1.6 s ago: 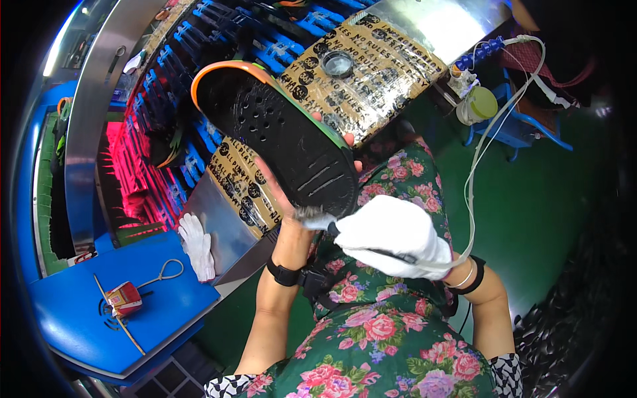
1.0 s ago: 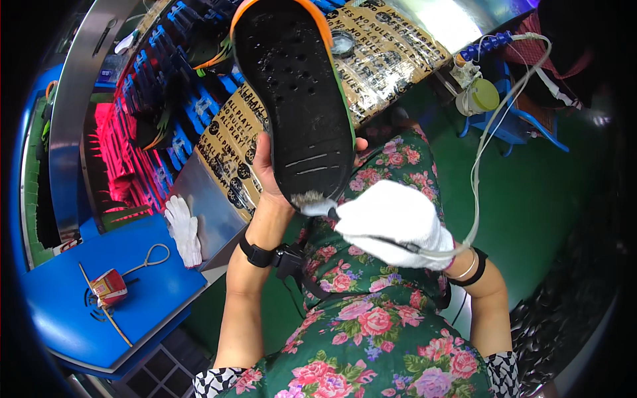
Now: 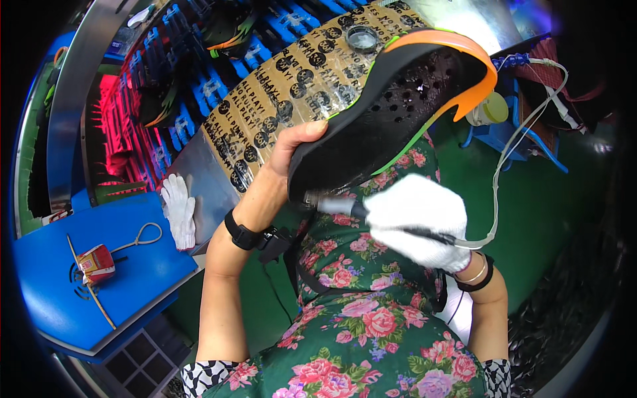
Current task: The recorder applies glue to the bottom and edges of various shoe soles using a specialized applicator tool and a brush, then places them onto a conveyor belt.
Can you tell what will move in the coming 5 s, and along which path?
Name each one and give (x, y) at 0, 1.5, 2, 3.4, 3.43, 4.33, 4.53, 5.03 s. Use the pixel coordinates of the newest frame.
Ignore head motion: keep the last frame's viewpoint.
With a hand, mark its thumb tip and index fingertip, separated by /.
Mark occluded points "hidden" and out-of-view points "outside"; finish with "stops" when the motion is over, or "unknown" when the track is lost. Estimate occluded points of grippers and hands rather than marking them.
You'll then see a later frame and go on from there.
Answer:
black shoe sole with orange heel and green trim: (383, 114) (345, 112) (378, 166) hidden hidden hidden hidden hidden
glue brush with black handle and feed tube: (360, 209) (366, 234) (434, 82) (446, 126) (443, 126) (459, 116) (450, 108) (449, 113)
left hand: (309, 120)/(355, 121) (300, 114)/(357, 110) (346, 133)/(396, 142) unknown
right hand: (377, 235)/(372, 221) (374, 243)/(369, 226) (473, 99)/(449, 61) (460, 130)/(459, 120) (458, 131)/(458, 121) (467, 117)/(461, 109) (460, 114)/(455, 103) (460, 114)/(455, 104)

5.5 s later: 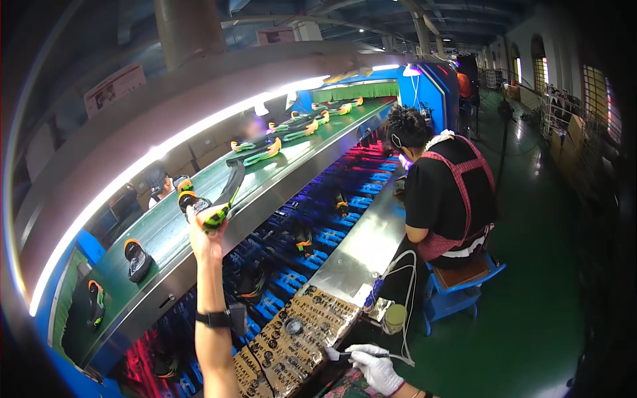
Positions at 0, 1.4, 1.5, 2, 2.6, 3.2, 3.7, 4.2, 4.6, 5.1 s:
black shoe sole with orange heel and green trim: (225, 195) (290, 381) (289, 383) (294, 376) (291, 385) (273, 377) (271, 371) (262, 370) (259, 368) (256, 367)
glue brush with black handle and feed tube: (345, 356) (290, 370) (287, 369) (281, 381) (286, 371) (280, 390) (285, 390) outside (299, 396) outside
left hand: (198, 208)/(212, 207) (259, 384)/(287, 366) (260, 385)/(287, 367) (268, 389)/(305, 375) (260, 387)/(287, 368) (249, 389)/(299, 376) (249, 384)/(299, 376) (243, 386)/(288, 372) (244, 379)/(281, 368) (245, 376)/(276, 368)
right hand: (354, 353)/(351, 349) (299, 378)/(295, 369) (295, 377)/(292, 369) (293, 391)/(283, 381) (293, 384)/(288, 376) outside/(286, 389) outside/(289, 393) outside outside outside

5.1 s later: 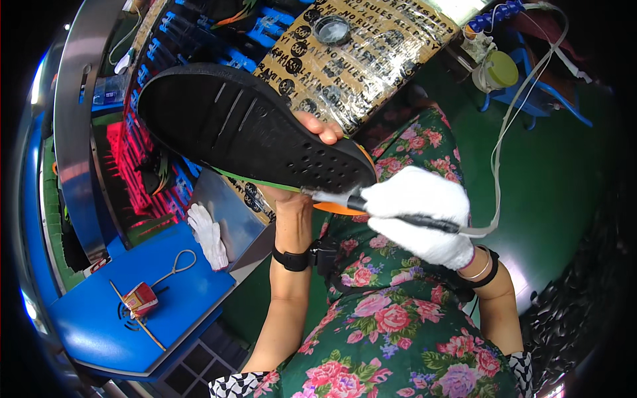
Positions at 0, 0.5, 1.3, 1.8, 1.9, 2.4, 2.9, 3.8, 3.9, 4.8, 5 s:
black shoe sole with orange heel and green trim: (254, 134) (244, 139) (233, 132) (243, 129) (243, 125) (241, 130) (242, 132) (251, 126) (253, 126) (268, 113) (287, 115)
glue brush with black handle and feed tube: (356, 203) (357, 212) (364, 218) (352, 231) (365, 221) (376, 220) (382, 213) (376, 229) (374, 231) (384, 205) (376, 246)
left hand: (237, 157)/(301, 125) (233, 163)/(303, 128) (223, 167)/(305, 128) (236, 161)/(309, 115) (237, 155)/(310, 112) (249, 162)/(313, 122) (257, 172)/(321, 124) (271, 165)/(329, 130) (269, 163)/(328, 130) (259, 156)/(346, 130) (265, 142)/(353, 129)
right hand: (374, 225)/(371, 211) (378, 229)/(375, 216) (385, 236)/(379, 222) (377, 263)/(355, 251) (384, 255)/(367, 245) (389, 249)/(381, 242) (394, 245)/(385, 240) (392, 255)/(384, 249) (389, 259)/(380, 251) (401, 231)/(393, 220) (398, 255)/(391, 245)

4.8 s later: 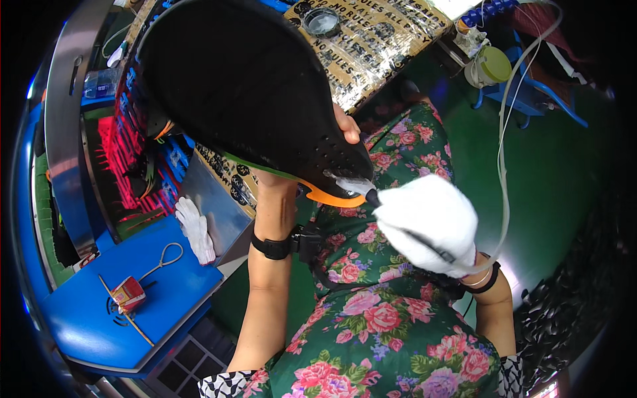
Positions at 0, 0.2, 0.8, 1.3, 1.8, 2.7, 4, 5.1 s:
black shoe sole with orange heel and green trim: (257, 99) (276, 102) (355, 115) (367, 141) (276, 78) (321, 142) (273, 116) (255, 118)
glue brush with black handle and feed tube: (373, 197) (364, 238) (355, 218) (352, 215) (392, 142) (329, 148) (316, 176) (325, 233)
left hand: (245, 143)/(336, 118) (252, 129)/(344, 119) (261, 88)/(361, 90) (333, 88)/(379, 121) (249, 85)/(279, 56) (284, 155)/(358, 120) (247, 144)/(323, 86) (220, 138)/(290, 79)
right hand: (391, 224)/(383, 212) (388, 248)/(380, 238) (374, 242)/(362, 238) (375, 241)/(360, 234) (411, 144)/(400, 124) (359, 178)/(348, 152) (344, 213)/(325, 199) (350, 250)/(342, 243)

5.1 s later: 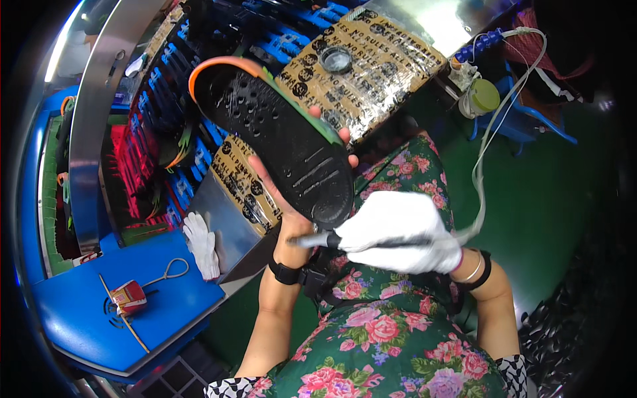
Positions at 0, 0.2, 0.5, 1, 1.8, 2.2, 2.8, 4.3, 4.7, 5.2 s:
black shoe sole with orange heel and green trim: (277, 139) (281, 134) (293, 128) (340, 131) (360, 145) (330, 136) (334, 155) (303, 162) (307, 169) (320, 183)
glue brush with black handle and feed tube: (335, 239) (337, 218) (347, 203) (346, 222) (347, 234) (349, 253) (354, 179) (442, 185) (445, 184) (450, 186)
left hand: (245, 154)/(309, 109) (248, 152)/(317, 107) (251, 157)/(334, 119) (268, 146)/(336, 128) (297, 152)/(340, 146) (279, 138)/(338, 125) (297, 157)/(338, 143) (250, 198)/(325, 165) (264, 210)/(333, 173) (286, 231)/(319, 161)
right hand: (357, 256)/(351, 246) (355, 239)/(348, 233) (367, 230)/(363, 220) (367, 249)/(349, 241) (365, 257)/(353, 250) (364, 262)/(360, 251) (368, 211)/(354, 195) (455, 188)/(451, 173) (458, 185)/(452, 171) (463, 191)/(459, 178)

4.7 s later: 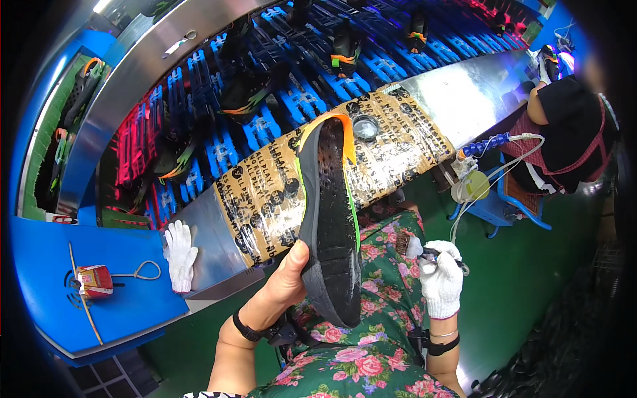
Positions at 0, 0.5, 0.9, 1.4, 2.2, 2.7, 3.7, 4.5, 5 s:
black shoe sole with orange heel and green trim: (329, 219) (341, 234) (350, 235) (358, 245) (357, 245) (356, 249) (309, 132) outside outside
glue brush with black handle and feed tube: (430, 255) (435, 257) (425, 252) (395, 221) (387, 210) (380, 219) (459, 239) (410, 230) (412, 231)
left hand: (290, 245)/(344, 228) (318, 269)/(333, 214) (348, 297)/(347, 220) (371, 327)/(342, 231) (369, 327)/(343, 233) (362, 325)/(346, 235) (201, 176)/(354, 126) outside outside
right hand: (440, 257)/(437, 245) (445, 262)/(444, 251) (437, 261)/(437, 249) (414, 228)/(413, 220) (405, 217)/(404, 209) (398, 222)/(398, 216) (478, 234)/(472, 234) (427, 224)/(421, 222) (422, 225)/(416, 224)

